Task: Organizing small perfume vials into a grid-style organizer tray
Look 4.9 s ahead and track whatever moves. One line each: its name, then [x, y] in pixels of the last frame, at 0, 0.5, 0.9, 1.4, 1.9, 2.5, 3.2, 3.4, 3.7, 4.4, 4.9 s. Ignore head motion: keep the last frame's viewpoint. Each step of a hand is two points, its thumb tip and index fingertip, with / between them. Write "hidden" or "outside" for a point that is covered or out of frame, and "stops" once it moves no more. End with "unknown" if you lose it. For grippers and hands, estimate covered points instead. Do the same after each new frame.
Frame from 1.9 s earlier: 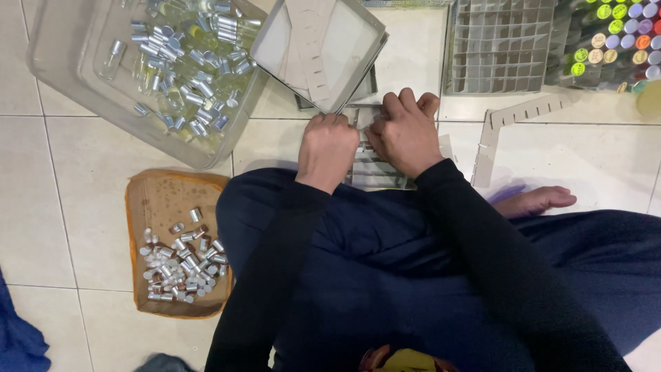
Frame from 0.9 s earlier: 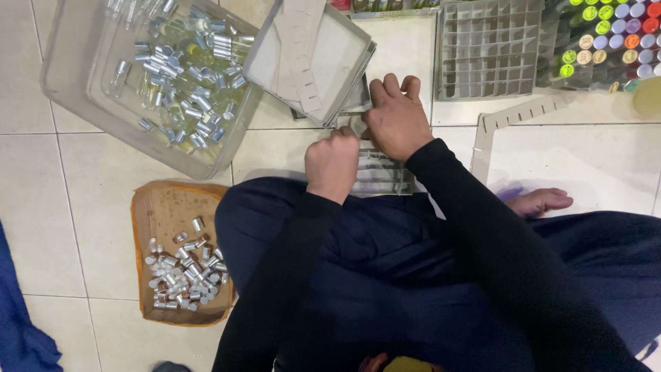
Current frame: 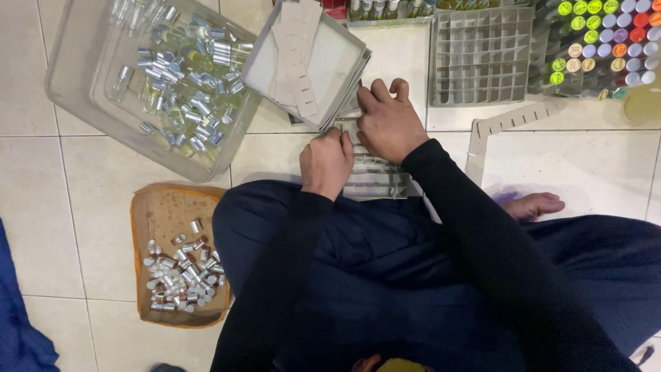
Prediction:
right hand: [359, 135]/[370, 128] [356, 138]/[370, 128] [358, 140]/[369, 127] [358, 140]/[365, 127] [357, 134]/[369, 130] [351, 133]/[368, 131] [351, 133]/[364, 130] [351, 133]/[362, 128] [356, 132]/[365, 128] [353, 134]/[358, 132] [383, 113]/[379, 108]

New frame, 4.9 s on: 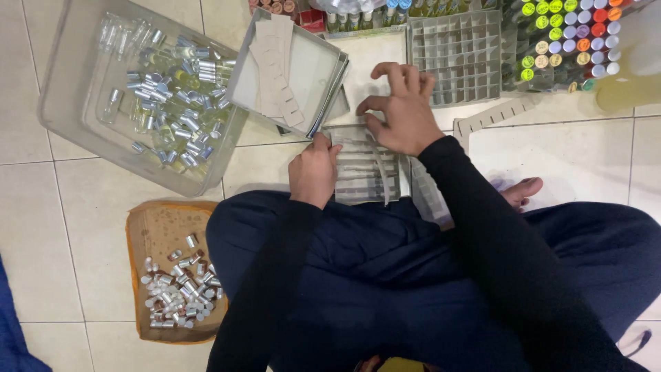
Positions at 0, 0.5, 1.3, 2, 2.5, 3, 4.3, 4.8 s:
left hand: [338, 147]/[326, 151] [358, 154]/[358, 143] [369, 145]/[363, 147] [366, 146]/[359, 152] [366, 148]/[359, 152] [367, 148]/[360, 152] [373, 197]/[366, 195] [371, 188]/[369, 189]
right hand: [365, 118]/[362, 114] [366, 158]/[385, 151] [378, 153]/[386, 152] [377, 156]/[387, 154] [387, 151]/[390, 155] [391, 154]/[398, 154] [389, 194]/[395, 195] [390, 187]/[398, 189]

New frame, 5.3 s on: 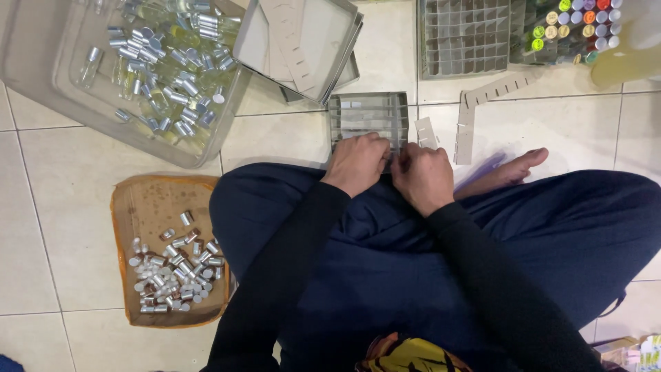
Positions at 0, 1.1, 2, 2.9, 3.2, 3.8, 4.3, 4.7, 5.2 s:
left hand: [381, 158]/[379, 160] [382, 131]/[384, 131] [389, 161]/[380, 161] [380, 150]/[378, 152] [386, 145]/[382, 147] [384, 151]/[383, 153] [384, 142]/[383, 143] stops
right hand: [396, 160]/[407, 162] [406, 131]/[406, 130] [402, 169]/[403, 168] [400, 162]/[400, 165] [399, 161]/[401, 164] [405, 150]/[404, 151] [403, 145]/[401, 147] [399, 142]/[403, 147] [415, 132]/[412, 136]

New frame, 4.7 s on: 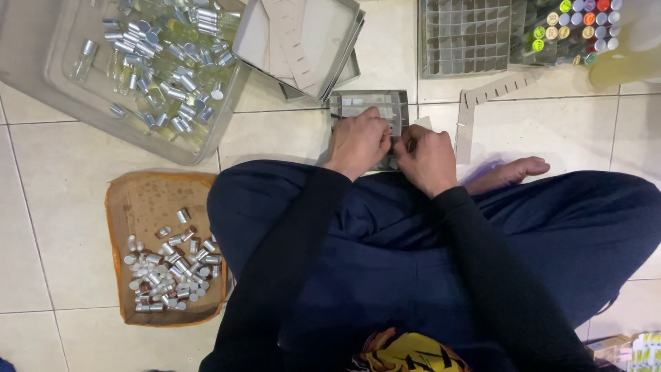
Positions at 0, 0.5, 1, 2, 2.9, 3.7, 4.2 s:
left hand: [386, 137]/[379, 143] [386, 136]/[380, 143] [386, 136]/[382, 143] [384, 123]/[385, 123] [384, 119]/[378, 126] [385, 109]/[385, 104] [382, 105]/[379, 112]
right hand: [398, 141]/[402, 146] [415, 131]/[412, 135] [400, 140]/[400, 143] [404, 123]/[401, 121] [399, 124]/[402, 129] [397, 116]/[406, 128] [400, 117]/[404, 123]

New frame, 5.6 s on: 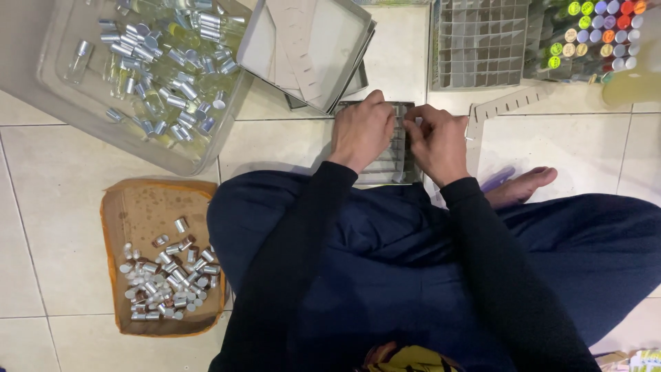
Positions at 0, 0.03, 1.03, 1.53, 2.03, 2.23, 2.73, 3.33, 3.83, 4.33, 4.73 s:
gray cardboard tray with partial dividers: [377, 143] [377, 142] [383, 141] [380, 149] [382, 147] [382, 146] [381, 148] [386, 147] [390, 154] [383, 149] [383, 148]
slotted cardboard divider strip: [474, 139] [474, 139] [474, 139] [474, 139] [476, 150] [472, 147] [469, 145] [479, 133] [483, 133] [413, 149] [407, 147]
left hand: [391, 117]/[384, 123] [391, 117]/[384, 123] [347, 148]/[334, 140] [354, 163]/[327, 144] [356, 161]/[337, 146] [350, 151]/[332, 141] [344, 153]/[338, 149] [353, 159]/[343, 153] [369, 159]/[368, 152] [393, 180]/[400, 120] [392, 182]/[394, 124]
right hand: [404, 124]/[407, 121] [403, 123]/[405, 122] [421, 143]/[416, 140] [432, 150]/[436, 122] [485, 150]/[494, 147] [490, 158]/[493, 150] [471, 159]/[482, 154] [479, 147]/[489, 131] [495, 144]/[494, 132] [420, 148]/[420, 133] [412, 145]/[412, 129]

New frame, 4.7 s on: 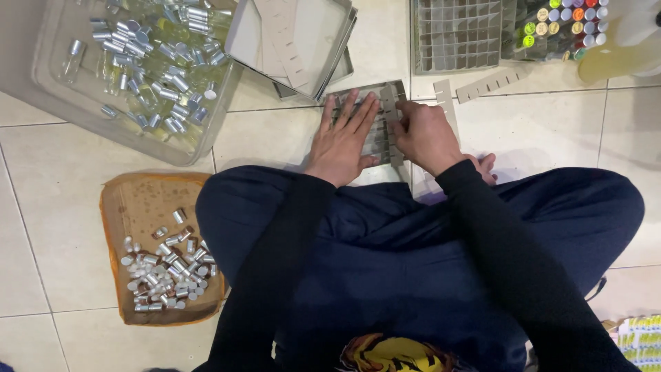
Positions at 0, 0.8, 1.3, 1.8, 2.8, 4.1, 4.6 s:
right hand: [397, 122]/[396, 107] [392, 123]/[392, 106] [394, 121]/[392, 102] [389, 126]/[394, 100] [391, 135]/[384, 105] [399, 147]/[394, 132] [399, 149]/[402, 150]

